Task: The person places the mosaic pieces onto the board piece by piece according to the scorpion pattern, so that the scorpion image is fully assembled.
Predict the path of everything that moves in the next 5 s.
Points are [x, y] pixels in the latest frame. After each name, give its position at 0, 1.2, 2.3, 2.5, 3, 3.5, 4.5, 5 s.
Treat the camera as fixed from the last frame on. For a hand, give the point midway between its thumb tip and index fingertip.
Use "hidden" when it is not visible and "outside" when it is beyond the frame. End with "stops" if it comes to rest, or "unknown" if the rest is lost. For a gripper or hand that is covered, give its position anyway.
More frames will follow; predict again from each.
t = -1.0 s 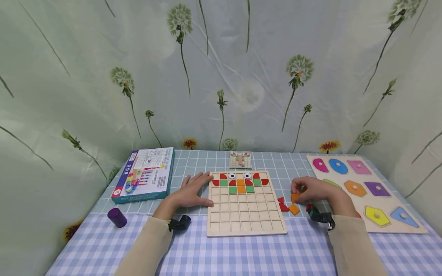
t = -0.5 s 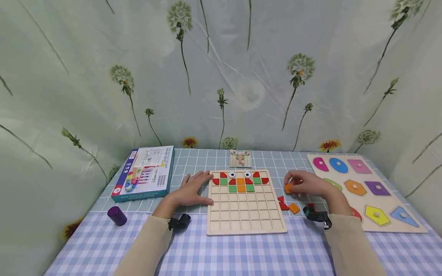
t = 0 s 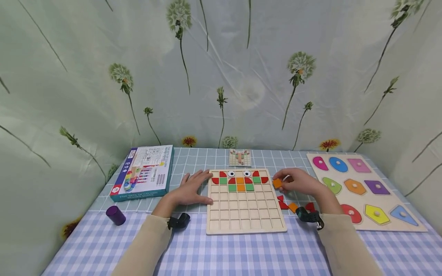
orange square tile: [278, 183] [252, 191] [247, 193] [247, 193] [246, 193] [245, 193] stops
right hand: [275, 185] [250, 193] [245, 195] [245, 195] [245, 194] [244, 194] [247, 193] [275, 190]

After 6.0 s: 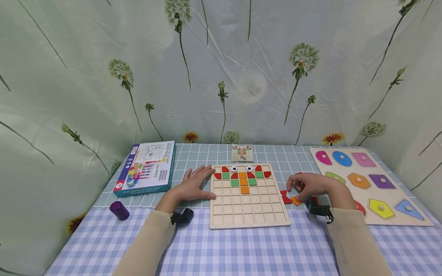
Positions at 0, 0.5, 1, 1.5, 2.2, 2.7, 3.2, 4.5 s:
orange square tile: [296, 201] [293, 191] [292, 183] [271, 183] [248, 192] [247, 197] stops
right hand: [292, 198] [290, 194] [287, 186] [267, 182] [247, 191] [245, 196] [245, 200] [242, 200]

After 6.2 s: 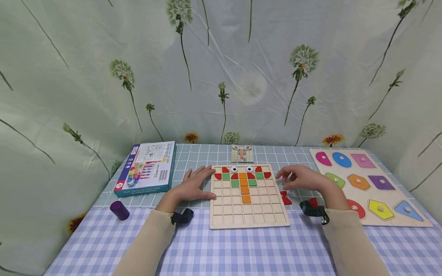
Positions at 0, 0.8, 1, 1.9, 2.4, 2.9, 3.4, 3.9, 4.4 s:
red quarter-circle tile: [287, 201] [285, 195] [285, 189] [285, 183] [276, 178] [261, 184] [256, 191] [254, 190] [253, 190]
right hand: [277, 185] [281, 196] [281, 192] [280, 187] [271, 182] [258, 188] [253, 190] stops

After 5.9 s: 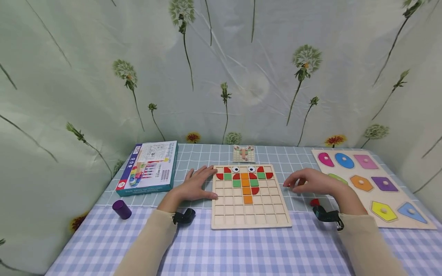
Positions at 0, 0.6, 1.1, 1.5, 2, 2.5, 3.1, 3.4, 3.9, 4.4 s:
red quarter-circle tile: [315, 202] [315, 202] [314, 202] [308, 198] [298, 188] [282, 179] [255, 182] [248, 183] [241, 190] [240, 192]
small red triangle tile: [320, 208] [320, 208] [320, 210] [310, 201] [301, 196] [294, 193] stops
right hand: [287, 192] [309, 201] [311, 205] [306, 203] [294, 193] [278, 185] [252, 185] [244, 186] [237, 193] [237, 191]

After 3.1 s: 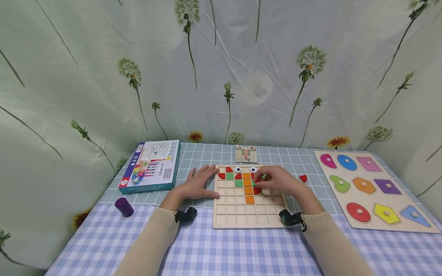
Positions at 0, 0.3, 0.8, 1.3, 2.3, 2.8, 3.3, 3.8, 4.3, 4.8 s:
red quarter-circle tile: [257, 182] [250, 183] [243, 190] stops
right hand: [254, 185] [246, 186] [239, 192] [239, 191] [236, 192] [240, 189] [262, 176] [283, 172] [297, 178] [297, 182]

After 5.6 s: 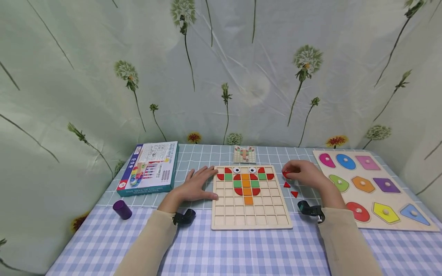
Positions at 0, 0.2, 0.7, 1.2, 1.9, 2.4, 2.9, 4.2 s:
red quarter-circle tile: [285, 174] [282, 173] [269, 178] [257, 187] [251, 205] stops
right hand: [283, 175] [277, 174] [265, 179] [253, 190] [248, 206] [246, 211] [246, 214] [252, 205]

